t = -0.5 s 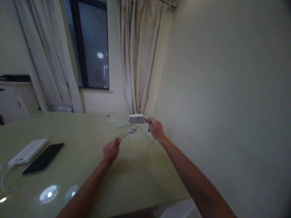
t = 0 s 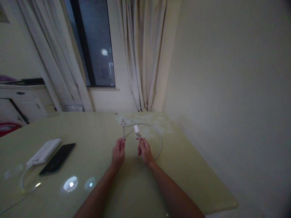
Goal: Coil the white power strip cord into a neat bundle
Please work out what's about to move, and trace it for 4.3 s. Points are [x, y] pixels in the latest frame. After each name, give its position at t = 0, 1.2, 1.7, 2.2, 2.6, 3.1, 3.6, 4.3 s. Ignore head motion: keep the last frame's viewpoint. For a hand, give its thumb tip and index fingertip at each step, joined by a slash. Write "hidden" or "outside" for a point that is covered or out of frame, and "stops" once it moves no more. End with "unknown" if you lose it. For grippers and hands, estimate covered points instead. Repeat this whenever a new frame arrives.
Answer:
white power strip with cord and plug: [137, 130] [124, 137] [126, 142] [127, 144] [103, 133] [110, 136] [102, 136] [95, 143]
left hand: [123, 143]/[125, 142] [141, 153]/[135, 149] [137, 151]/[137, 145] unknown
right hand: [140, 141]/[136, 140] [137, 141]/[136, 151] [138, 141]/[137, 153] [135, 144]/[134, 149] [132, 150]/[130, 149] [134, 145]/[133, 146] [130, 150]/[132, 156] [143, 138]/[143, 142]

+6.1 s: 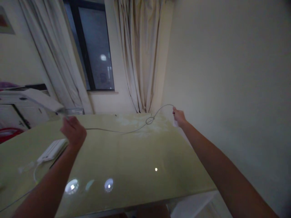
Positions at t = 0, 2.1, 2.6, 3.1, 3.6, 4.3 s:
white power strip with cord and plug: [43, 101] [130, 166] [118, 135] [133, 133] [140, 130] [134, 131]
right hand: [174, 108]/[173, 114] [143, 135]/[136, 137] [141, 137]/[137, 139] [137, 141]/[136, 146] [138, 141]/[137, 141] [141, 137]/[138, 141]

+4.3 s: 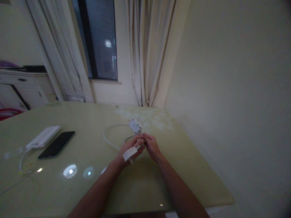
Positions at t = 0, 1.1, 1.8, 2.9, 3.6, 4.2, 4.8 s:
white power strip with cord and plug: [135, 126] [133, 129] [123, 141] [118, 146] [133, 157] [141, 158] [158, 150]
left hand: [142, 147]/[145, 140] [141, 146]/[141, 143] [117, 128]/[116, 132] [99, 127]/[103, 130] [131, 131]/[136, 131] [127, 128]/[130, 133] [101, 125]/[104, 128]
right hand: [142, 134]/[139, 137] [141, 135]/[139, 143] [126, 150]/[126, 143] [136, 145]/[134, 143] [132, 139]/[132, 138] [134, 144]/[134, 144] [151, 138]/[151, 137]

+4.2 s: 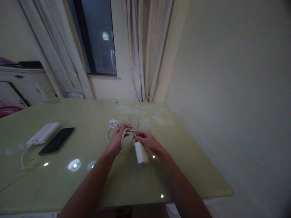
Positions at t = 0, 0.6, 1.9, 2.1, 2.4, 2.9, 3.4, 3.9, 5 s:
white power strip with cord and plug: [141, 153] [158, 144] [189, 121] [171, 118] [135, 127] [130, 125] [118, 124] [115, 135] [105, 131]
left hand: [126, 124]/[129, 128] [100, 121]/[103, 124] [93, 119]/[98, 120] [111, 120]/[112, 119] [136, 129]/[139, 131] [138, 128]/[141, 127] [143, 135]/[140, 129] unknown
right hand: [134, 139]/[134, 139] [150, 134]/[151, 132] [184, 119]/[177, 125] [168, 119]/[163, 122] [146, 128]/[142, 130] [143, 131]/[138, 133] [146, 125]/[144, 134] [140, 134]/[139, 131] [138, 137]/[137, 129]

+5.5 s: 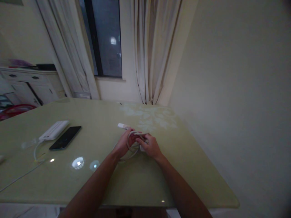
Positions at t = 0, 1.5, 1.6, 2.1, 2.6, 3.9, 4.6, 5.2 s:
white power strip with cord and plug: [123, 127] [97, 119] [99, 121] [103, 124] [107, 129] [112, 126] [116, 125] [116, 123]
left hand: [132, 127]/[134, 131] [109, 121]/[112, 128] [110, 121]/[112, 127] [117, 124]/[118, 126] [124, 129]/[124, 135] [136, 137]/[137, 136] [136, 138]/[134, 143] [135, 135]/[131, 127]
right hand: [138, 138]/[138, 139] [139, 150]/[143, 160] [137, 159]/[141, 170] [151, 139]/[152, 146] [154, 132]/[155, 132] [155, 130]/[156, 127] [149, 135]/[151, 135] [145, 134]/[147, 136]

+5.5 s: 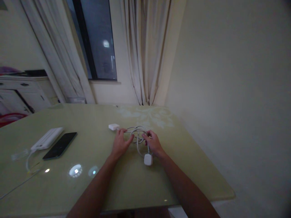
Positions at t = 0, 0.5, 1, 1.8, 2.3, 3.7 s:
white power strip with cord and plug: [114, 127] [91, 126] [86, 124] [85, 124] [99, 127] [133, 138]
left hand: [132, 135]/[128, 132] [107, 129]/[107, 128] [110, 127]/[110, 127] [107, 128]/[105, 123] [114, 129]/[116, 130] [128, 132]/[129, 133]

